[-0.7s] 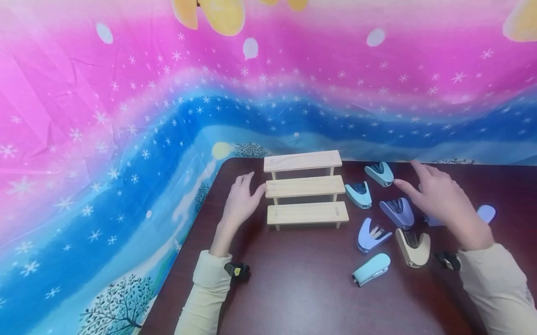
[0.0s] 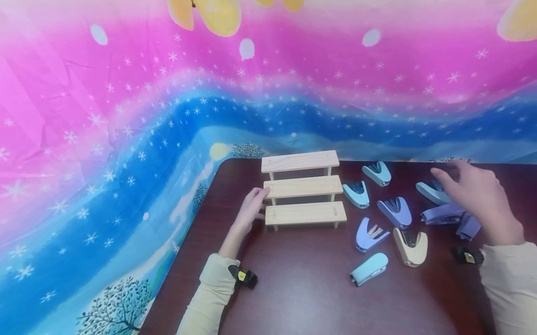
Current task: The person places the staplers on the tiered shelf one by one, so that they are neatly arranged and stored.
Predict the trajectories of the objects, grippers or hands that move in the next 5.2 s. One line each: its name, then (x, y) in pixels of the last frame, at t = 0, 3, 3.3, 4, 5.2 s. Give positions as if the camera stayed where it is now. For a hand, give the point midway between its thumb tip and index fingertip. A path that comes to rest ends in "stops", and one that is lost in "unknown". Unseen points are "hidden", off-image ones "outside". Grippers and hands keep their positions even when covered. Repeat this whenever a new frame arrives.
purple stapler: (469, 226) hidden hidden (464, 160) (355, 143)

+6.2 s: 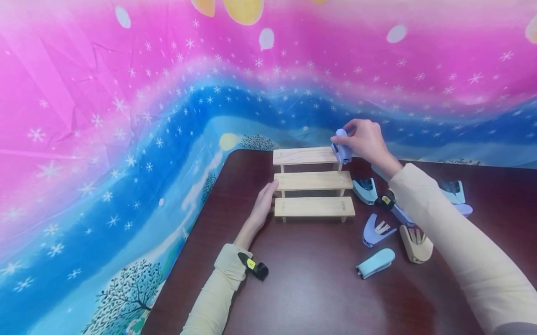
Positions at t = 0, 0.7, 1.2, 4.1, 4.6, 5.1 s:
mint green stapler: (453, 193) (453, 193) (453, 193) hidden (430, 140) (402, 128)
right hand: (341, 135) (374, 138) (428, 157) unknown

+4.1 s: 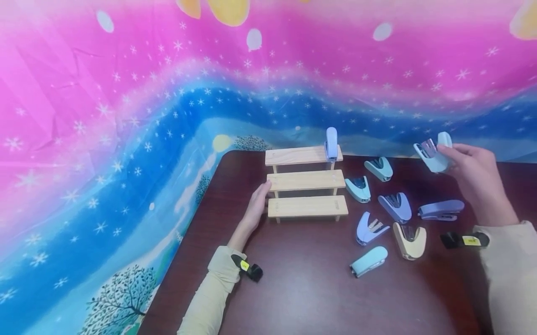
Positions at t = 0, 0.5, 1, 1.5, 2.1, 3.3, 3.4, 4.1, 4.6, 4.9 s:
mint green stapler: hidden (417, 137) (390, 125) (365, 123) (340, 127) (307, 143) (305, 145) (300, 144) stops

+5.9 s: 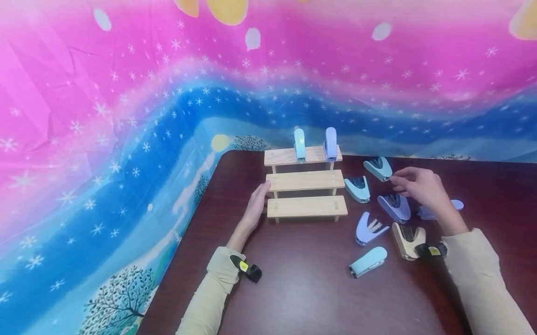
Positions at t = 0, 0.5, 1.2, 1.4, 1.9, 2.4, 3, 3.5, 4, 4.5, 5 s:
purple stapler: (395, 207) (395, 208) (397, 198) (397, 202) (396, 203) (397, 192) (391, 157) (376, 136) (356, 124) (332, 124) (305, 135)
right hand: (395, 176) (395, 194) (398, 190) (395, 195) (399, 197) (403, 183) (399, 144) (385, 122) (364, 109) (338, 111) (307, 123)

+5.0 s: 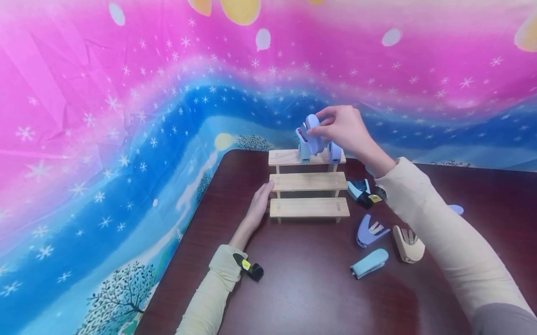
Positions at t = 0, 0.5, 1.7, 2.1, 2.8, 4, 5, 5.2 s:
purple stapler: (310, 136) (293, 144) (282, 148) stops
mint green stapler: (358, 194) (358, 194) (358, 194) (358, 194) (358, 194) (356, 190) (368, 166) (361, 168)
right hand: (313, 125) (295, 133) (284, 137) (328, 135) (377, 165) (361, 187) (374, 163) (368, 166)

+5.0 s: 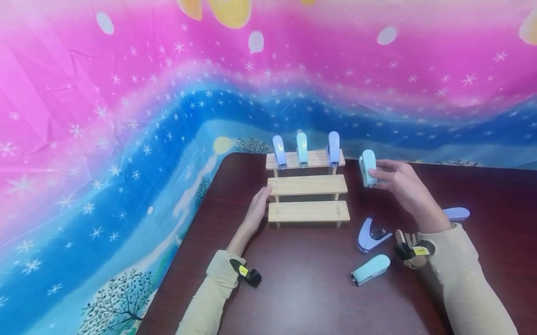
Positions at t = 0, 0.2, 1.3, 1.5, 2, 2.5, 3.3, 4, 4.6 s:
mint green stapler: (368, 168) (360, 170) (344, 178) stops
purple stapler: (372, 237) (372, 237) (372, 237) (372, 237) (372, 237) (370, 237) (369, 225) (373, 221) (375, 208)
right hand: (374, 165) (368, 168) (352, 176) (350, 177) (366, 191) (375, 237) (373, 224) (369, 209) (380, 202)

